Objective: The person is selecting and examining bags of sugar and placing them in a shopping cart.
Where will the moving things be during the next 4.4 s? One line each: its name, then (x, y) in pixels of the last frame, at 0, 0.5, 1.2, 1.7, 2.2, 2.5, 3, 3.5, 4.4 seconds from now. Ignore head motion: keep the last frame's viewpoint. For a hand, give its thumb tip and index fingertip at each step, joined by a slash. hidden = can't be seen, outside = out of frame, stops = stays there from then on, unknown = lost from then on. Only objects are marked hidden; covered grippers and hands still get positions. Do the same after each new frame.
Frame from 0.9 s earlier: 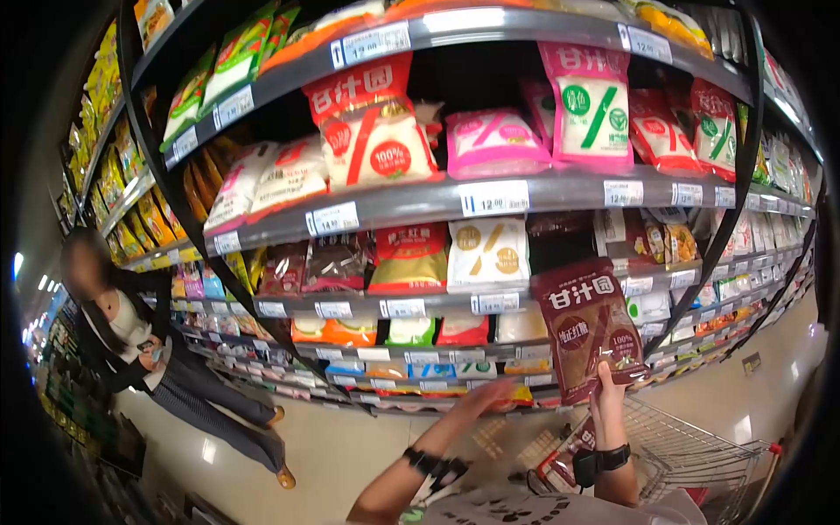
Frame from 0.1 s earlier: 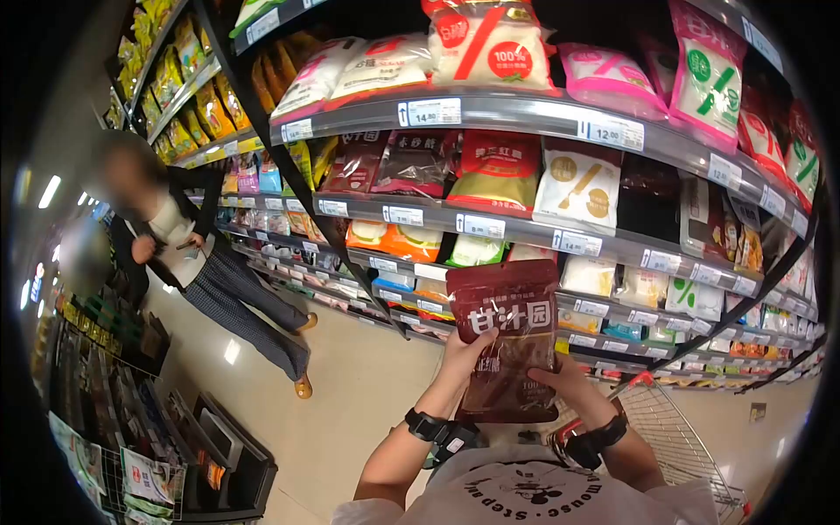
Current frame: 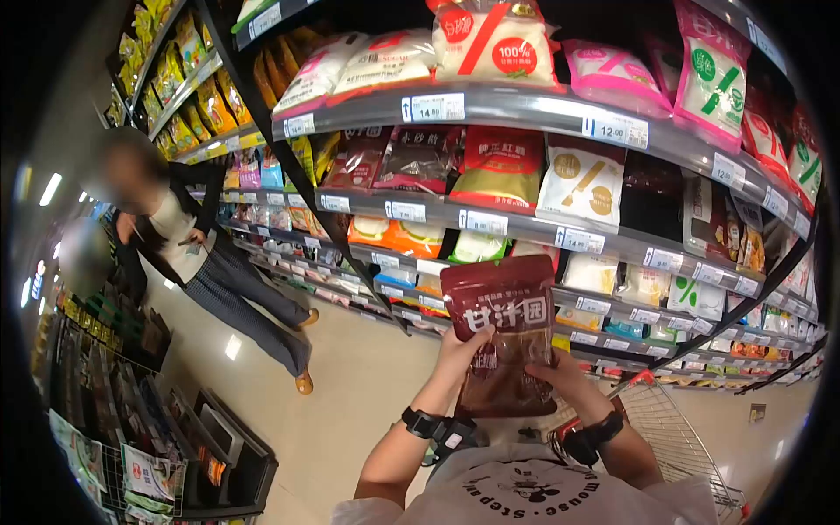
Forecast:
dark red bag of brown sugar: (501, 337) (538, 365) (636, 440) (621, 449) (621, 440) (605, 431) stops
left hand: (491, 328)/(491, 320) (520, 340)/(524, 338) (580, 374)/(578, 375) (539, 393)/(536, 395) (545, 383)/(545, 381) (591, 332)/(606, 309) outside outside unknown
right hand: (527, 366)/(528, 350) (570, 373)/(564, 365) (648, 450)/(648, 448) (629, 451)/(630, 452) (648, 437)/(646, 436) (717, 341)/(719, 324) (766, 459)/(770, 436) (689, 297)/(688, 273) unknown

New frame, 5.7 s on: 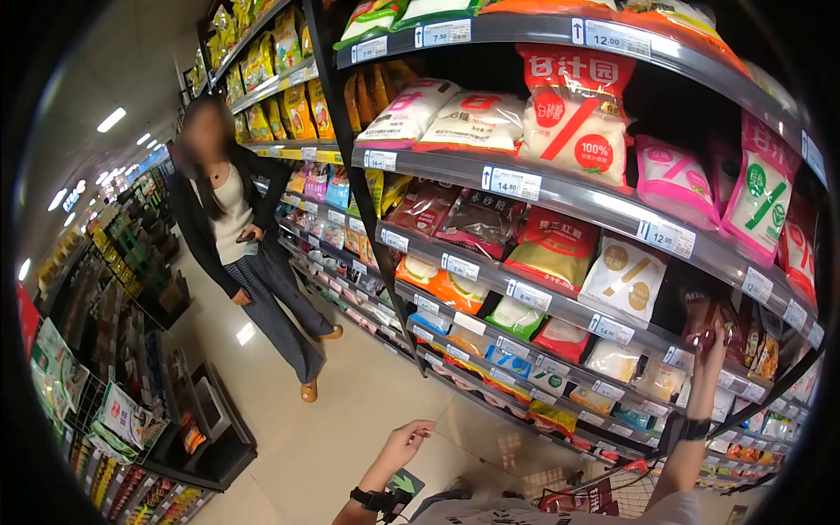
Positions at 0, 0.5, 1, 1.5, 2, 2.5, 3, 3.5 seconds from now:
dark red bag of brown sugar: (703, 319) (638, 398) (509, 439) (543, 441) (567, 445) (554, 446) (560, 450) (567, 436)
left hand: (421, 435)/(433, 425) (547, 454)/(561, 437) (498, 437)/(506, 432) (376, 417)/(363, 407) (413, 428)/(393, 408) (393, 423)/(368, 389) (383, 443)/(385, 439) (492, 448)/(501, 435)
right hand: (718, 324)/(716, 323) (634, 475)/(650, 458) (547, 457)/(529, 441) (559, 457)/(564, 446) (579, 461)/(586, 453) (568, 461)/(572, 452) (570, 466)/(577, 454) (577, 462)/(585, 450)

